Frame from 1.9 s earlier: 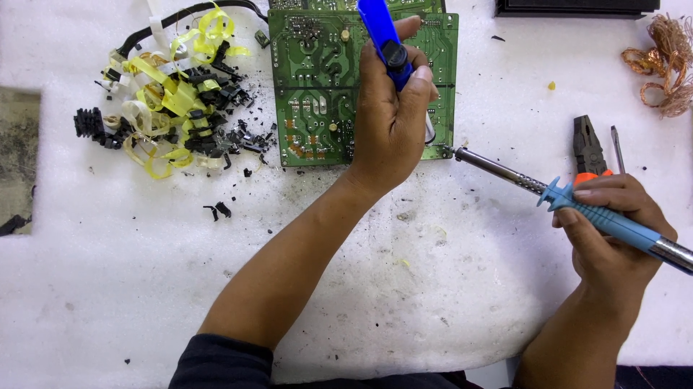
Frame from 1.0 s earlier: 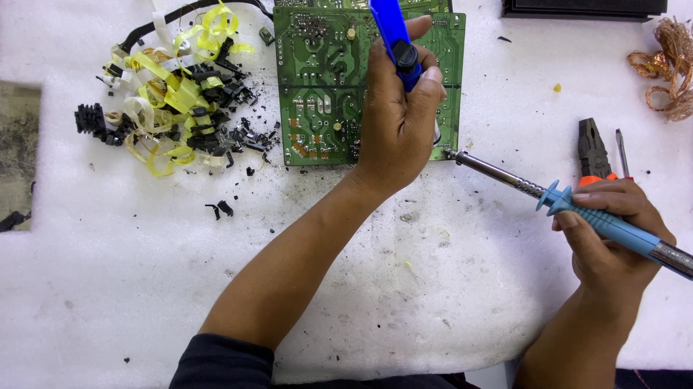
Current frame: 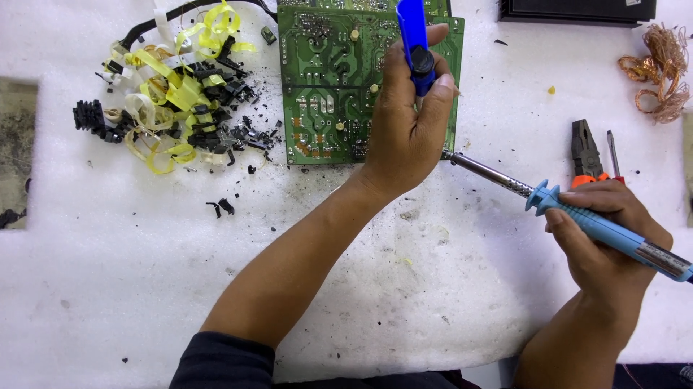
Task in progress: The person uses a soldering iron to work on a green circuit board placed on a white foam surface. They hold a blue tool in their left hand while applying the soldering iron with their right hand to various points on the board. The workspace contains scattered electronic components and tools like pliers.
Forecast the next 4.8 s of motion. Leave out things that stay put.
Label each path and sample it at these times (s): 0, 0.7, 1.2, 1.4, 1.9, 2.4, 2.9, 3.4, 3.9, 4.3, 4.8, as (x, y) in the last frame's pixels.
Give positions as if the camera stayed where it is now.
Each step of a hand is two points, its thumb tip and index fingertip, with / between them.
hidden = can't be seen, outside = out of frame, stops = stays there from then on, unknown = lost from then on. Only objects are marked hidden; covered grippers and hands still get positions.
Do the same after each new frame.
right hand: (546, 208)/(568, 195) (546, 206)/(567, 190) (549, 207)/(572, 193) (552, 202)/(571, 191) (567, 183)/(581, 194) (571, 179)/(582, 194) (574, 184)/(584, 203) (566, 188)/(573, 200) (561, 189)/(573, 200) stops

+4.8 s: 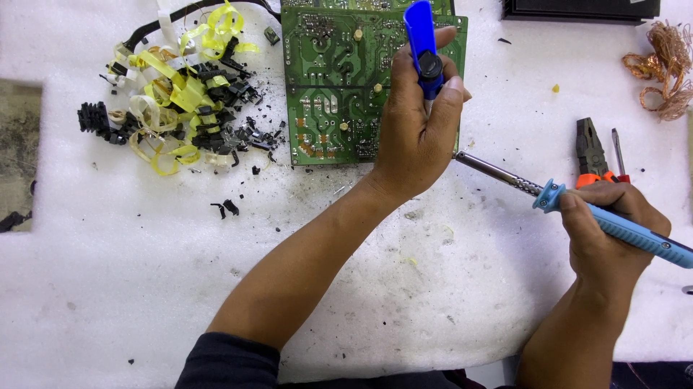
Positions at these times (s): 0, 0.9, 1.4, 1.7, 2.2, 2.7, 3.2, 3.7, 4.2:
soldering iron with light blue handle: (567, 204) (568, 203) (597, 194) (593, 195) (583, 195) (582, 194) stops
blue and silver desoldering pump: (429, 67) (430, 68) (459, 79) (419, 51) (387, 42) (410, 57) (435, 68) (438, 69) (442, 70)
left hand: (453, 82)/(446, 32) (455, 83)/(449, 36) (478, 105)/(476, 59) (439, 66)/(458, 46) (401, 41)/outside (441, 70)/(437, 29) (459, 82)/(457, 31) (460, 85)/(459, 33) (463, 86)/(461, 34)
right hand: (564, 191)/(578, 200) (565, 190)/(576, 201) (613, 183)/(618, 205) (607, 184)/(615, 203) (597, 181)/(603, 202) (596, 180)/(603, 197) (589, 178)/(594, 200) stops

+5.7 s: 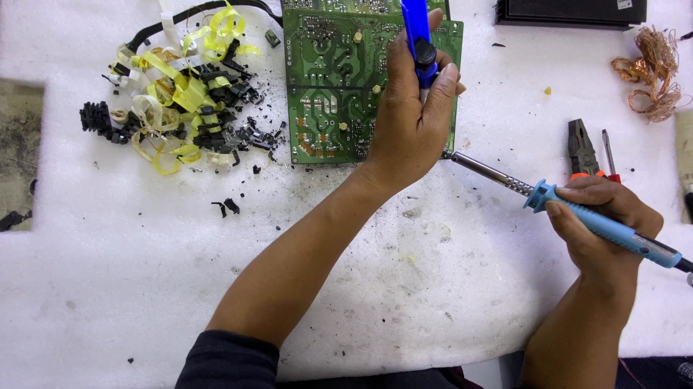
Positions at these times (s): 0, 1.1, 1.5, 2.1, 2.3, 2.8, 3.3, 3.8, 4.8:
soldering iron with light blue handle: (558, 203) (565, 193) (590, 187) (602, 179) (604, 176) (612, 171) (624, 165) (655, 164) (615, 161)
blue and silver desoldering pump: (423, 54) (428, 56) (436, 63) (404, 63) (388, 49) (355, 22) outside (423, 54) (436, 89)
large green circuit board with black stripe: (371, 89) (371, 89) (371, 89) (371, 89) (371, 89) (371, 89) (374, 86) (407, 137) (414, 154)
left hand: (451, 71)/(432, 15) (455, 72)/(439, 17) (462, 79)/(451, 25) (380, 51)/(435, 82) (379, 32)/(424, 52) (397, 19)/(385, 18) (371, 16)/(368, 5) (408, 76)/(398, 73) (402, 87)/(412, 87)
right hand: (550, 203)/(568, 195) (568, 183)/(575, 196) (607, 176)/(611, 190) (626, 168)/(619, 185) (633, 163)/(622, 179) (637, 162)/(629, 178) (683, 165)/(635, 163) outside/(656, 172) (655, 165)/(623, 157)

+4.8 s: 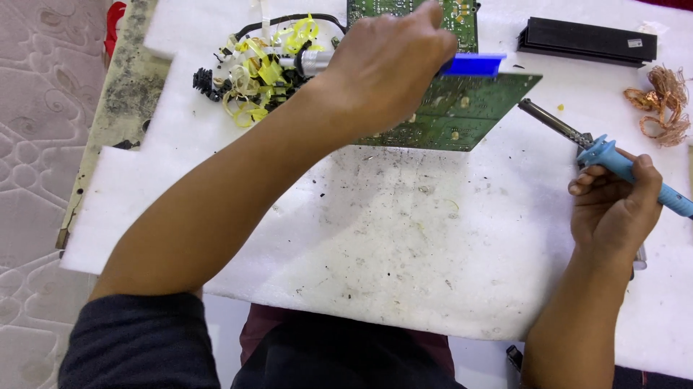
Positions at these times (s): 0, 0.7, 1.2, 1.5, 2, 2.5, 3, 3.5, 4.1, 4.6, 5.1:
soldering iron with light blue handle: (606, 157) (621, 161) (626, 162) (624, 162) (611, 126) (543, 41) (535, 30) (547, 57) (561, 94) (559, 103) (591, 102)
blue and silver desoldering pump: (446, 65) outside outside outside outside (344, 64) (337, 54) (329, 44) (317, 61) (318, 54) (352, 52)
large green circuit board with black stripe: (424, 112) (404, 78) (408, 82) (409, 85) stops
green circuit board with black cable: (417, 13) (417, 13) (417, 13) (417, 13) (417, 13) (417, 13) (409, 10) (424, 25) stops
left hand: (421, 60)/(429, 63) (394, 17)/(398, 16) (429, 12)/(413, 5) (424, 15)/(412, 13) outside (360, 76)/(351, 66) (359, 58)/(352, 65) (354, 47)/(350, 49) (344, 64)/(320, 18) (338, 61)/(321, 21) (376, 59)/(363, 22)
right hand: (640, 159)/(614, 154) (665, 164)/(633, 161) (669, 167)/(638, 164) (666, 166)/(633, 163) (656, 132)/(607, 139) (577, 47)/(556, 44) (567, 30)/(546, 31) (577, 57)/(552, 66) (603, 77)/(565, 90) (606, 83)/(571, 101) (649, 78)/(607, 101)

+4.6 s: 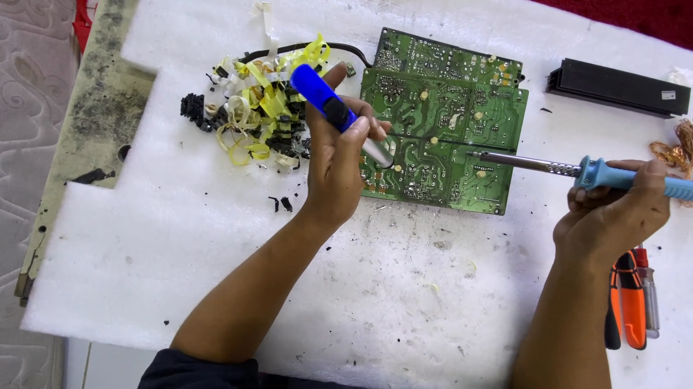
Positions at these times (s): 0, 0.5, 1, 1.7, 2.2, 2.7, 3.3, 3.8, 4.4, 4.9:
soldering iron with light blue handle: (598, 174) (635, 179) (654, 194) (629, 192) (628, 191) (613, 187) (613, 187) (610, 190) (604, 182) (609, 180)
blue and silver desoldering pump: (337, 111) (380, 118) (457, 118) (471, 137) (476, 142) (480, 145) (481, 147) (479, 146) (466, 133) (465, 130)
left hand: (362, 123)/(342, 72) (410, 131)/(396, 83) (491, 137)/(482, 89) (492, 155)/(499, 110) (496, 160)/(501, 115) (500, 163)/(503, 119) (501, 164)/(504, 123) (500, 163)/(505, 117) (489, 153)/(494, 116) (489, 151)/(492, 106)
right hand: (657, 164)/(611, 173) outside/(652, 180) outside/(679, 191) outside/(642, 187) (690, 166)/(639, 188) (661, 162)/(620, 182) (650, 162)/(619, 180) (636, 170)/(624, 184) (622, 169)/(614, 186) (627, 158)/(629, 181)

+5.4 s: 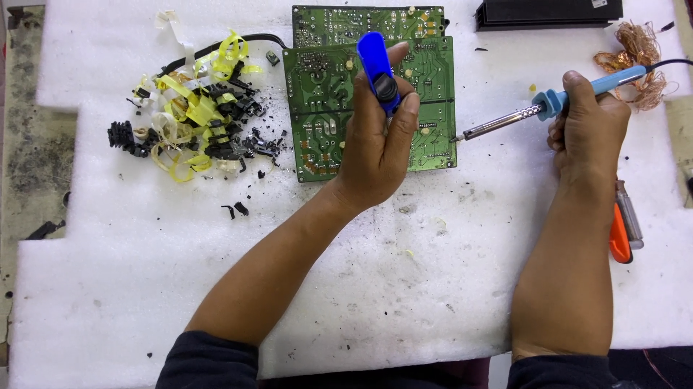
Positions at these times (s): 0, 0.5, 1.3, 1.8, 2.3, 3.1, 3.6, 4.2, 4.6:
soldering iron with light blue handle: (553, 103) (602, 99) (528, 230) (525, 232) (526, 234) (519, 236) (512, 238) (516, 235) (538, 216)
blue and silver desoldering pump: (384, 88) (382, 85) (377, 80) (378, 79) (378, 80) (384, 77) (401, 92) (411, 77) (411, 75)
left hand: (410, 102)/(401, 54) (410, 102)/(399, 57) (400, 96)/(387, 46) (401, 96)/(394, 74) (405, 96)/(393, 72) (408, 91)/(393, 42) (424, 107)/(416, 59) (433, 94)/(426, 43) (434, 91)/(423, 44)
right hand: (570, 73)/(570, 98) (645, 83)/(628, 105) (548, 237)/(547, 227) (545, 240)/(545, 230) (548, 241)/(545, 229) (535, 243)/(539, 232) (520, 239)/(520, 228) (525, 235)/(523, 224) (549, 218)/(544, 207)

